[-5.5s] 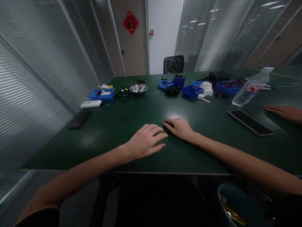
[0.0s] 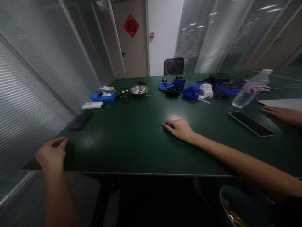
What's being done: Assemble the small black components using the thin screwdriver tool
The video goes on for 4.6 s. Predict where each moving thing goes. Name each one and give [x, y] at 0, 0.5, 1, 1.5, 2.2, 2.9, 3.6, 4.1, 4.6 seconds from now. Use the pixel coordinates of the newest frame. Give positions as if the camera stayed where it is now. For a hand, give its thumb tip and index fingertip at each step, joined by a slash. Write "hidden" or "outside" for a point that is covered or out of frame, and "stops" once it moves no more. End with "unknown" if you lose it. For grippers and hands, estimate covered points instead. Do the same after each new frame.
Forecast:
small black plastic component: [62, 143] [61, 144] [62, 144] [62, 143] [63, 142] [63, 143] [64, 143] [64, 143] [103, 131]
left hand: [67, 139]/[63, 141] [67, 140]/[62, 142] [66, 140]/[63, 142] [65, 140]/[61, 142] [66, 140]/[63, 141] [65, 141]/[63, 142] [67, 140]/[66, 141] [67, 140]/[65, 142] [106, 133]/[105, 133]

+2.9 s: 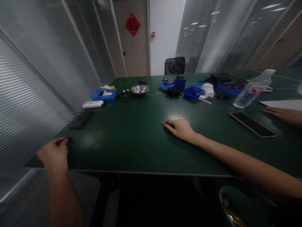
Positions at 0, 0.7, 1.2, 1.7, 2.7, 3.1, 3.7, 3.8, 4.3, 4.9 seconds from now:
small black plastic component: [65, 141] [65, 141] [66, 141] [104, 130] [153, 127] stops
left hand: [67, 139]/[64, 140] [68, 138]/[67, 139] [68, 138]/[67, 140] [106, 132]/[106, 132] [156, 129]/[157, 124] [157, 129]/[156, 127] [156, 129]/[157, 127] [157, 129]/[157, 127] [158, 130]/[158, 128] [159, 131]/[159, 128]
right hand: [166, 126]/[165, 124] [166, 125]/[165, 124] [166, 125]/[165, 123] [166, 125]/[165, 123] [166, 130]/[164, 128] [165, 130]/[163, 128] stops

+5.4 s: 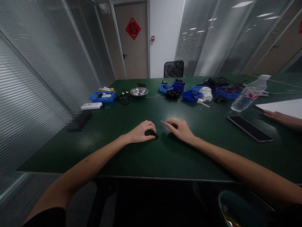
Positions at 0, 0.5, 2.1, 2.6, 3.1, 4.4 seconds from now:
small black plastic component: [152, 134] [149, 137] [60, 146] [57, 147] [56, 147] [59, 146]
left hand: [155, 138]/[156, 134] [147, 139]/[154, 137] [68, 145]/[67, 142] [61, 146]/[58, 144] [53, 149]/[49, 147] [52, 144]/[47, 142]

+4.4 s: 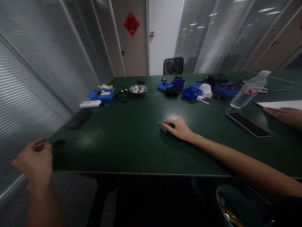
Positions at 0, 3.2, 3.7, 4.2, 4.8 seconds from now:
left hand: [51, 142]/[46, 140] [61, 142]/[57, 144] [61, 142]/[56, 146] [62, 142]/[57, 145] [62, 141]/[54, 143]

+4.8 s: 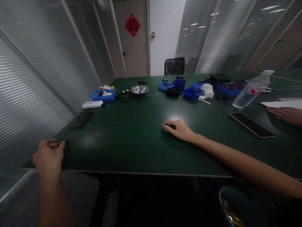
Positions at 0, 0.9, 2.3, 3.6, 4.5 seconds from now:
thin screwdriver with black handle: [168, 125] hidden [166, 136] [165, 137] [162, 138]
small black plastic component: [61, 143] [62, 143] [150, 138] stops
left hand: [66, 141]/[58, 143] [68, 141]/[64, 144] [150, 140]/[151, 138] stops

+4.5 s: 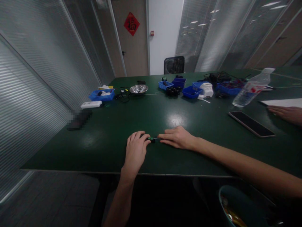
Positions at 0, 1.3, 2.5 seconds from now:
thin screwdriver with black handle: [160, 138] [173, 118] [165, 121]
small black plastic component: [150, 140] [151, 141] [158, 142]
left hand: [149, 140]/[151, 138] [151, 142]/[152, 140] [157, 143]/[158, 141]
right hand: [163, 143]/[157, 138] [169, 118]/[167, 117] [167, 125]/[164, 122]

